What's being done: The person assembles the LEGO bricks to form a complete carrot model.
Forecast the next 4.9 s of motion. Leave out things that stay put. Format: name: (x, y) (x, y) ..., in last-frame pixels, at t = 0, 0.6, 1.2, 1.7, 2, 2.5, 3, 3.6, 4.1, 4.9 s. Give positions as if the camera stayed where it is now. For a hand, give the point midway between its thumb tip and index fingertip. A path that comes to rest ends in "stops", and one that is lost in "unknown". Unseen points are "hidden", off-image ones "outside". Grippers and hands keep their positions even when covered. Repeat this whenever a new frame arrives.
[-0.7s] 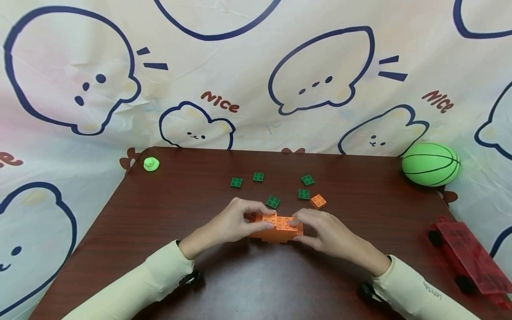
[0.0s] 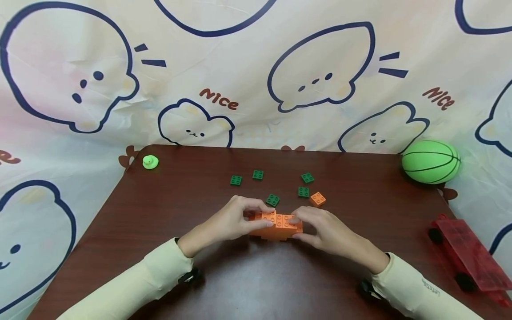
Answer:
small orange LEGO brick: (318, 198) (319, 199) (302, 200) (284, 218) stops
right hand: (286, 232) (304, 204) (297, 206) (281, 227) stops

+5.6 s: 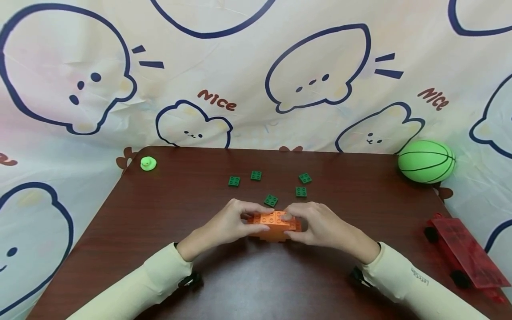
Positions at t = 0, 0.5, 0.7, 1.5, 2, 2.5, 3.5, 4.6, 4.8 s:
green square LEGO plate: (301, 191) (301, 191) (301, 191) (296, 199) (290, 215) stops
green square LEGO plate: (271, 201) (271, 201) (271, 201) (271, 201) (271, 201) (271, 201) (271, 201) (262, 194) (258, 201)
left hand: (266, 222) (267, 222) (265, 222) (269, 221) (268, 222) (269, 222) (263, 198) (260, 197) (258, 205)
right hand: (279, 230) (289, 219) (296, 196) (290, 206) (284, 225) (281, 228) stops

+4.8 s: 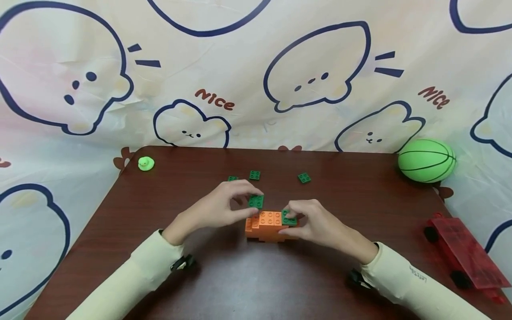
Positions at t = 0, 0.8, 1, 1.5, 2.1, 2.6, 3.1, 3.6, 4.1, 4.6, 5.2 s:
green square LEGO plate: (256, 202) (259, 217) stops
green square LEGO plate: (304, 178) (304, 178) (304, 178) (304, 178) (304, 178) (304, 178) (304, 178) (296, 183) (274, 214) stops
left hand: (256, 206) (259, 220) stops
right hand: (280, 229) (279, 229) (279, 229) (279, 228) (279, 229) (282, 222) (298, 181) (291, 187) (271, 222) (268, 222) (269, 226)

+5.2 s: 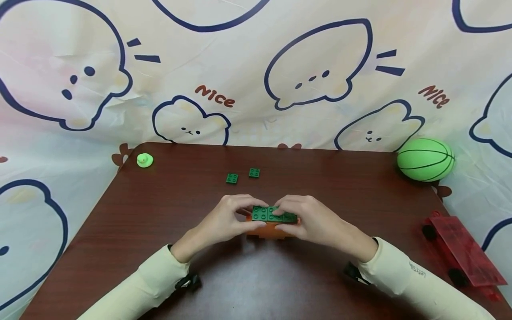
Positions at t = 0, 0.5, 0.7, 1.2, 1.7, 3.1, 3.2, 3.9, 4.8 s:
green square LEGO plate: (254, 172) (254, 172) (254, 172) (254, 172) (254, 172) (253, 173) (254, 173) (276, 171) (298, 211)
left hand: (261, 217) (262, 217) (262, 217) (263, 217) (263, 218) (262, 218) (261, 219) (262, 218) (273, 221)
right hand: (270, 224) (269, 222) (269, 223) (272, 225) (275, 227) (249, 176) (247, 178) (269, 176) (291, 218)

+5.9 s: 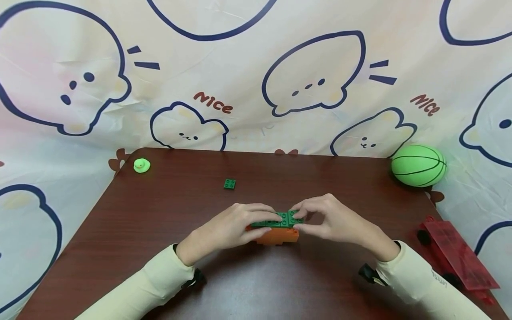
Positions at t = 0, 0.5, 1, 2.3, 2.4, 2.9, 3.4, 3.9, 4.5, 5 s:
green square LEGO plate: (230, 184) (230, 184) (230, 184) (229, 184) (229, 185) (237, 192) (249, 216) stops
left hand: (271, 227) (270, 227) (270, 226) (229, 183) (229, 184) (236, 195) (250, 219) (251, 222) (253, 222) (251, 215)
right hand: (291, 228) (288, 227) (289, 230) (280, 228) (272, 227) (263, 228) (264, 228) (263, 229) (263, 228) (268, 224)

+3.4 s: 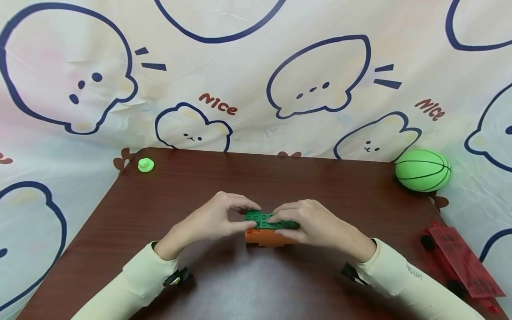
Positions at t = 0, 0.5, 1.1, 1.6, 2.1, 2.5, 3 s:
orange LEGO carrot body: (272, 236) (272, 236) (272, 235) (273, 235) (274, 236) (275, 210) (277, 207)
green square LEGO plate: (262, 221) (263, 221) (264, 221) (264, 220) (265, 220) (261, 186) (264, 182)
green square LEGO plate: (273, 224) (273, 225) (273, 224) (275, 221) (275, 221) (275, 186) (277, 183)
green square LEGO plate: (294, 224) (294, 224) (295, 223) (297, 220) (299, 220) (297, 183) (297, 180)
green square LEGO plate: (253, 217) (253, 218) (253, 218) (253, 218) (254, 217) (254, 181) (257, 179)
left hand: (253, 220) (254, 223) (256, 223) (254, 216) (258, 235) (255, 205) (257, 206)
right hand: (267, 230) (266, 230) (266, 229) (271, 225) (283, 231) (287, 207) (287, 208)

